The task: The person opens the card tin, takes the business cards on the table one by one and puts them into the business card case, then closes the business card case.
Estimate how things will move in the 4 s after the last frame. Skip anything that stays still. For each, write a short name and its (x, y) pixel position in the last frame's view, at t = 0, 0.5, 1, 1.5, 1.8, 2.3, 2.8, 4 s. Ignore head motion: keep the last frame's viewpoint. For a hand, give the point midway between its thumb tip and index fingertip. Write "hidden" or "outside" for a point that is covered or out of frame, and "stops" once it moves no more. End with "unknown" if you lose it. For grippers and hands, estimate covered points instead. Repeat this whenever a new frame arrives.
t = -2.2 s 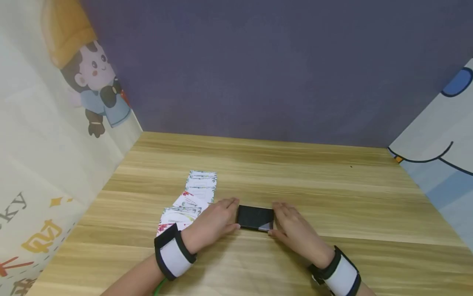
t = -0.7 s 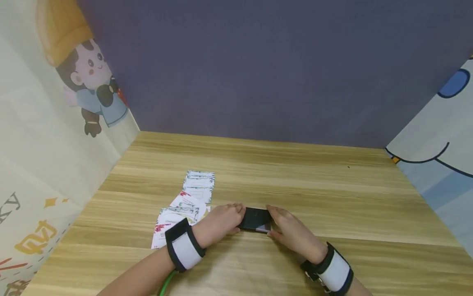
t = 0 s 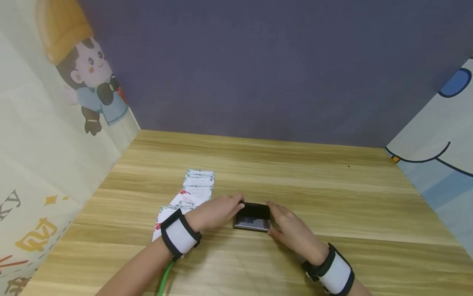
business card with red flowers: (157, 232) (157, 232) (157, 232) (157, 232) (157, 232) (180, 232) (180, 233) (202, 208)
left hand: (245, 209) (246, 194) (244, 192) (234, 197) (211, 207) (184, 228) (181, 233) (208, 199)

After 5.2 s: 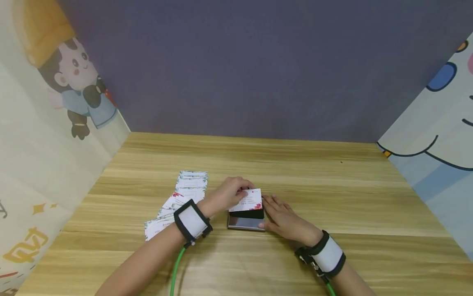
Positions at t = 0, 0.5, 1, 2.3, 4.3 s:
business card with red flowers: (246, 201) (248, 208) (249, 213) stops
white business card with yellow swoosh: (158, 229) (158, 229) (158, 229) (158, 229) (180, 223)
left hand: (254, 192) (255, 199) (255, 209) (227, 203) (181, 227)

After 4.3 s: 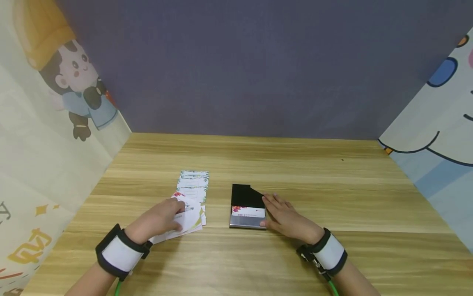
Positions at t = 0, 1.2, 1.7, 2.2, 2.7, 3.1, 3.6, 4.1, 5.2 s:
white business card with yellow swoosh: (181, 223) (222, 205) (240, 203) (249, 202) (250, 207) (251, 209) (252, 212) stops
left hand: (182, 226) (222, 201) (240, 199) (250, 199) (251, 203) (250, 208) (250, 212) (249, 211) (184, 215)

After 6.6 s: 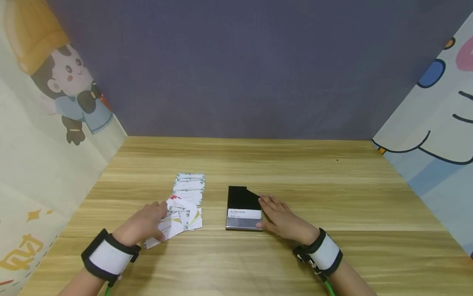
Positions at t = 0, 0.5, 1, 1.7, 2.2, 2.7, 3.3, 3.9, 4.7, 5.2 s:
white business card with yellow swoosh: (166, 229) (168, 228) (176, 218) (202, 206) (225, 203) (240, 202) (245, 206) (247, 210) (249, 214) (244, 213)
left hand: (166, 231) (167, 224) (176, 212) (203, 200) (226, 198) (242, 197) (248, 202) (249, 208) (248, 213) (237, 206)

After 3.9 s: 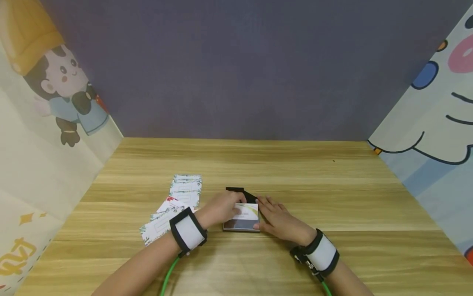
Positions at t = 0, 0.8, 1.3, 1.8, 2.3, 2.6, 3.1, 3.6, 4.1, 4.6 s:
business card with green leaf border: (156, 230) (156, 230) (156, 230) (156, 230) (156, 230) (156, 230) (170, 220) (170, 218) (170, 217) (172, 214)
left hand: (246, 209) (245, 214) (234, 207) (207, 205) (179, 217) (168, 222) (163, 229) (162, 229) (163, 221) (163, 213)

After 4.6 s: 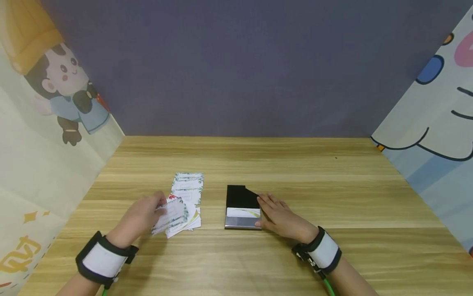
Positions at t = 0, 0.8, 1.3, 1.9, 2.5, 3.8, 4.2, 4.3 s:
business card with green leaf border: (171, 215) (185, 206) (205, 202) (228, 200) (244, 204) (247, 213) stops
left hand: (165, 211) (183, 202) (205, 199) (228, 197) (244, 200) (245, 212) stops

